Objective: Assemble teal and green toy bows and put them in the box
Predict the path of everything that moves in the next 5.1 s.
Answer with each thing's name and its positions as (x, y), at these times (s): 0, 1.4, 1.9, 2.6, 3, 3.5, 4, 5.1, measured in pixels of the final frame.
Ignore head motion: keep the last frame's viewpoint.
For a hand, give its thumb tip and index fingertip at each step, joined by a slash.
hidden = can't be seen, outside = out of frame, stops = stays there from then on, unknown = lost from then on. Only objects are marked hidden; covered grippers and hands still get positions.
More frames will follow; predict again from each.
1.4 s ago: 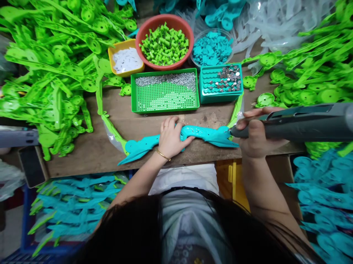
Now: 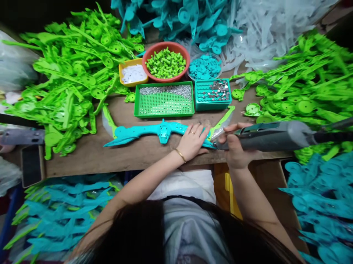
teal and green toy bow: (164, 131) (163, 133) (154, 132) (140, 132) (141, 132) (140, 132) (139, 132) (143, 132)
gray electric screwdriver: (268, 137) (278, 122) (240, 135) (182, 82) (185, 80) (182, 136) hidden (173, 76)
left hand: (207, 151)/(208, 128) (202, 149)/(200, 154) (192, 145)/(190, 152) (196, 153)/(195, 160) (199, 153)/(198, 161) (198, 150)/(198, 163) (194, 150)/(199, 165) (197, 143)/(189, 137)
right hand: (227, 135)/(236, 126) (242, 121)/(254, 111) (223, 129)/(232, 115) (177, 84)/(182, 83) (185, 81)/(189, 78) (192, 142)/(201, 129) unknown

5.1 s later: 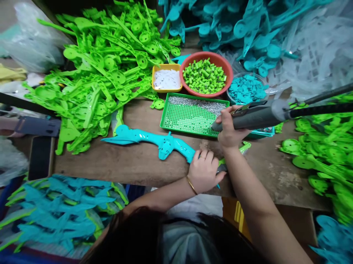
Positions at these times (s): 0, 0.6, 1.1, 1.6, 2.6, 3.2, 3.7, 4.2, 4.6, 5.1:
teal and green toy bow: (166, 145) (166, 145) (169, 147) (167, 145) (168, 160) (188, 186) (197, 192) (215, 162) (228, 172) (176, 152)
gray electric screwdriver: (253, 117) (337, 185) outside (295, 169) (322, 117) stops
left hand: (225, 172)/(215, 162) (225, 171)/(216, 161) (215, 138)/(215, 133) (213, 187)/(212, 156) (171, 175)/(166, 143) (193, 193)/(191, 173) (174, 203)/(161, 171) (128, 185)/(129, 161) (145, 180)/(140, 170) (92, 181)/(100, 159)
right hand: (224, 111)/(232, 107) (281, 167)/(300, 159) (306, 167)/(316, 154) (247, 155)/(255, 148) (234, 200)/(242, 186) (277, 208)/(291, 207) (277, 202)/(273, 189) (225, 211)/(232, 207) (149, 200)/(150, 175) (314, 215)/(274, 162)

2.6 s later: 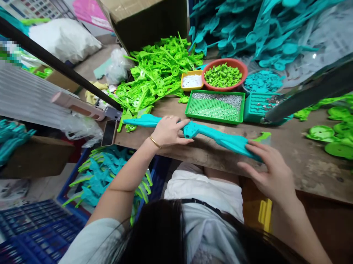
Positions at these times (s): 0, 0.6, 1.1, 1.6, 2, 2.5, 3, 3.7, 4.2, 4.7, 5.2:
teal and green toy bow: (190, 130) (205, 137) (211, 137) (229, 136) (241, 145) (196, 139) (172, 141) (174, 140) (173, 131) (168, 128) (168, 120)
left hand: (192, 143)/(189, 121) (208, 141)/(207, 132) (195, 134)/(188, 117) (166, 136)/(165, 126) (173, 145)/(169, 140) (142, 138)/(144, 132) (222, 159)/(219, 144) (227, 159)/(214, 147) (224, 134)/(222, 120) (224, 129)/(227, 118) (224, 135)/(224, 120)
right hand: (244, 160)/(250, 145) (279, 155)/(286, 146) (277, 147)/(275, 141) (232, 153)/(233, 134) (178, 147)/(179, 134) (297, 140)/(274, 121) (246, 162)/(242, 159) (256, 119)/(253, 119) (251, 158)/(246, 141) (248, 162)/(241, 143) (250, 157)/(239, 142)

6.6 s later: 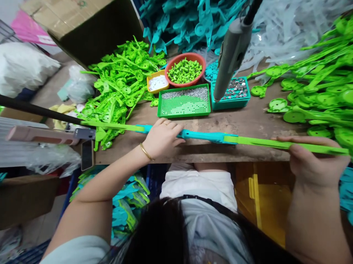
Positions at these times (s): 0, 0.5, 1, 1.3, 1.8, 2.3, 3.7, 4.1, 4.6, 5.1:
teal and green toy bow: (183, 134) (183, 132) (206, 129) (195, 132) (199, 140) (199, 138) (104, 166) (102, 165) (109, 164) (121, 151)
left hand: (182, 139)/(182, 130) (204, 136)/(205, 130) (115, 131)/(106, 130) (138, 133)/(136, 128) (132, 146)/(129, 139) (133, 146)/(132, 142) (107, 168)/(97, 164) (106, 166)/(96, 162) (111, 164)/(103, 159) (124, 153)/(113, 148)
right hand: (286, 143)/(295, 137) (211, 139)/(210, 130) (229, 134)/(223, 126) (199, 136)/(194, 124) (141, 145)/(141, 142) (134, 144)/(135, 144) (159, 84)/(160, 82) (143, 81)/(152, 84) (134, 81)/(144, 83) (115, 130)/(123, 129)

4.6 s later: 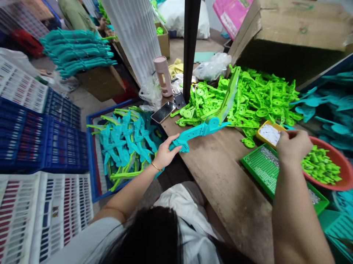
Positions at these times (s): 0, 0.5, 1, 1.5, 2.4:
teal and green toy bow: (179, 144) (198, 151) (191, 156) (169, 156) (106, 153)
left hand: (181, 147)/(179, 135) (200, 155)/(196, 140) (194, 161)/(190, 147) (172, 160)/(166, 148) (117, 161)/(113, 161)
right hand: (273, 124)/(280, 135) (223, 141)/(224, 144) (210, 144)/(211, 142) (180, 141)/(180, 140) (205, 169)/(211, 163)

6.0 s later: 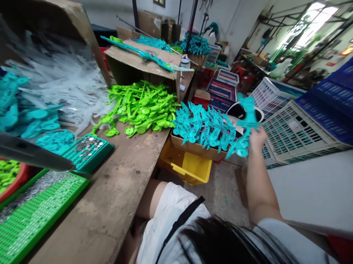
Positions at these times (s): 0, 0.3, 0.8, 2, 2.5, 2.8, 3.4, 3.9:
teal bow body shell with wires: (248, 123) (252, 126) (200, 138) (221, 127) (168, 136) (102, 222) outside (5, 217)
right hand: (251, 124)/(251, 128) (247, 132)/(244, 134) (206, 144)/(204, 141) (239, 117)/(239, 111) (208, 111)/(203, 108) (170, 152)/(165, 151) (87, 159)/(87, 160) (67, 210)/(65, 211)

